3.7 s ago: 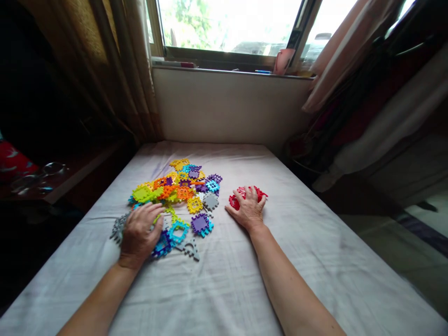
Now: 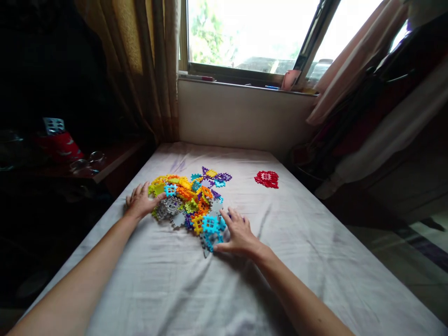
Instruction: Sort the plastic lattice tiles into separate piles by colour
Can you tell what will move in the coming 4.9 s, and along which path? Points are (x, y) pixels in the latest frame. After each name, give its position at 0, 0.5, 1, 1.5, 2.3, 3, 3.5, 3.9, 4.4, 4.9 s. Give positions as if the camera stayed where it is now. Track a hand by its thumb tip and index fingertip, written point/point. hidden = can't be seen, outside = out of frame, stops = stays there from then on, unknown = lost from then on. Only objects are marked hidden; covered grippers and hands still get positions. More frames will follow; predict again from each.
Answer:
pile of mixed-colour tiles: (190, 203) (188, 203) (191, 206) (192, 209) (192, 195) stops
grey lattice tile: hidden hidden hidden hidden hidden hidden hidden hidden (180, 219) (197, 223)
left hand: (163, 193)/(150, 183) (182, 195)/(181, 190) (182, 180)/(177, 180) (192, 183)/(194, 183) (190, 221)/(182, 198) (190, 216)/(190, 201) (169, 218)/(166, 212) (186, 232)/(181, 212) (178, 217)/(178, 213) (190, 220)/(189, 217)
right hand: (213, 245)/(218, 209) (197, 197)/(203, 177) (212, 175)/(216, 173) (194, 179)/(194, 175) (200, 213)/(205, 190) (229, 209)/(226, 208) (219, 214)/(217, 215) (223, 211)/(220, 213) (220, 216)/(216, 217) (210, 224)/(208, 217)

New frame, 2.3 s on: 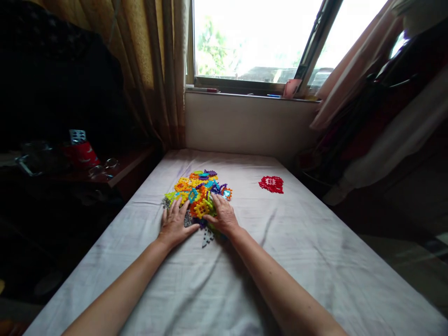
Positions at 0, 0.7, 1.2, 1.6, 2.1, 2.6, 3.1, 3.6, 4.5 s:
grey lattice tile: hidden hidden hidden hidden (186, 222) (202, 225) (246, 208) (251, 213) hidden
grey lattice tile: hidden hidden hidden hidden hidden hidden (191, 219) (192, 220) (248, 209)
left hand: (195, 224)/(188, 202) (196, 219)/(195, 205) (176, 221)/(173, 215) (191, 235)/(187, 216) (185, 220)/(184, 217) (196, 223)/(195, 219) (190, 221)/(187, 214) (184, 220)/(184, 218) (193, 225)/(189, 219)
right hand: (205, 217)/(210, 195) (233, 213)/(231, 212) (224, 218)/(221, 219) (227, 214)/(225, 217) (225, 220)/(221, 221) (214, 227)/(213, 221) (248, 209)/(248, 206) (258, 211)/(256, 209) (254, 208)/(251, 206)

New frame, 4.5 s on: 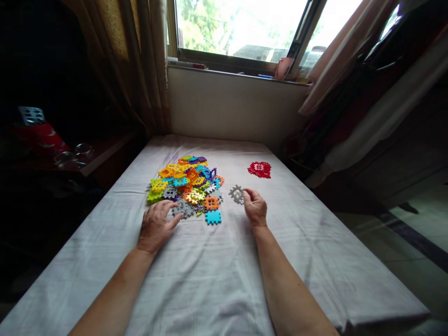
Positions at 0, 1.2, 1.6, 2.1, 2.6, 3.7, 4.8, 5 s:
grey lattice tile: (181, 208) (184, 206) (229, 194) (244, 199) (244, 199) (244, 199) (244, 199) hidden
solid grey square tile: hidden (188, 217) (188, 216) (188, 215) (193, 212) hidden (261, 202) (261, 202)
grey lattice tile: hidden hidden hidden (219, 199) (219, 199) (219, 199) (216, 200) (230, 190)
left hand: (181, 212)/(177, 207) (176, 209)/(176, 208) (192, 220)/(186, 205) (188, 221)/(186, 208) (192, 221)/(189, 204) (206, 220)/(209, 206) (205, 232)/(211, 221) (203, 229)/(209, 220)
right hand: (243, 193)/(240, 191) (196, 216)/(194, 204) (237, 197)/(233, 193) (255, 200)/(255, 194) (220, 204)/(218, 204) (259, 197)/(257, 195) (214, 202)/(213, 200) (230, 193)/(230, 189)

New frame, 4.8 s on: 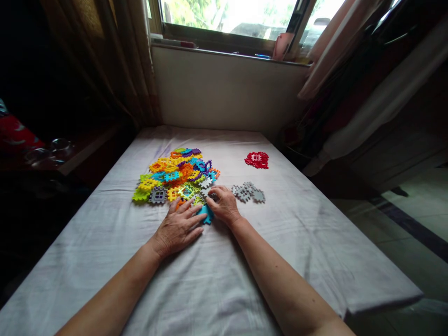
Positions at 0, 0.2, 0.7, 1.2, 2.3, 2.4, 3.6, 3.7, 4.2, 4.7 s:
grey lattice tile: (211, 195) (226, 184) (242, 184) (242, 184) hidden hidden hidden hidden hidden hidden
solid grey square tile: hidden (207, 197) (207, 197) (216, 189) (250, 192) (250, 192) (250, 192) (250, 192) (250, 192) hidden
grey triangular tile: hidden hidden hidden hidden (179, 208) (179, 208) (251, 182) (251, 183) (249, 182) hidden
solid grey square tile: hidden (210, 180) (210, 180) (210, 180) (210, 180) (210, 180) (210, 180) (210, 180) (209, 181) (238, 175)
grey window tile: (158, 195) (158, 195) (158, 195) (152, 196) hidden hidden (146, 200) stops
solid light blue square tile: (205, 215) (205, 216) (202, 217) (197, 223) (196, 228) (196, 228) (193, 221) (189, 217) (186, 215) (186, 215)
left hand: (200, 229)/(206, 217) (198, 227)/(204, 216) (192, 225)/(198, 219) (186, 219)/(190, 217) (174, 213)/(174, 207) (173, 214)/(175, 208) (192, 228)/(197, 214) (188, 224)/(193, 211) stops
right hand: (209, 197)/(208, 195) (226, 187)/(225, 183) (218, 195)/(217, 190) (222, 191)/(219, 192) (185, 204)/(182, 198) (186, 202)/(184, 199) (258, 183)/(259, 189) (259, 185)/(259, 190) (208, 188)/(209, 177) (237, 177)/(240, 174)

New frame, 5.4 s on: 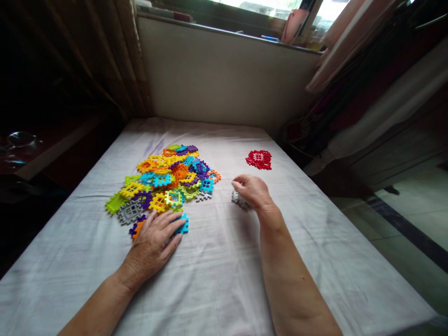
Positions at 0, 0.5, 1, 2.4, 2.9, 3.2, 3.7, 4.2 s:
grey lattice tile: (203, 196) (206, 202) (260, 189) hidden hidden hidden hidden hidden
grey window tile: (130, 212) (130, 212) (130, 212) (137, 204) (170, 215) (174, 215) (243, 185) hidden
right hand: (234, 185)/(233, 186) (216, 202)/(214, 204) (267, 186)/(264, 187) (233, 184)/(230, 185) (172, 226)/(170, 205) (175, 224)/(172, 211) (241, 188)/(242, 180) (231, 189)/(229, 183)

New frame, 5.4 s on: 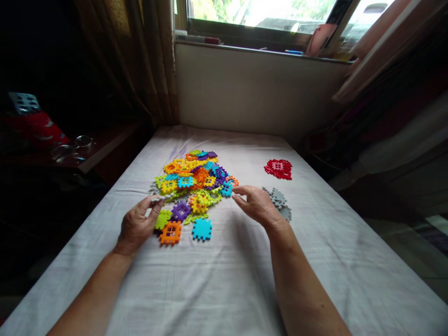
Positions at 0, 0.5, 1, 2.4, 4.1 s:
grey lattice tile: (157, 201) (188, 213) (286, 186) hidden hidden
left hand: (161, 204)/(160, 200) (186, 220)/(183, 211) (173, 210)/(170, 197) (157, 191)/(152, 186) (173, 200)/(174, 198)
right hand: (233, 197)/(229, 193) (195, 216)/(195, 220) (295, 188)/(290, 186) (217, 202)/(211, 198) unknown

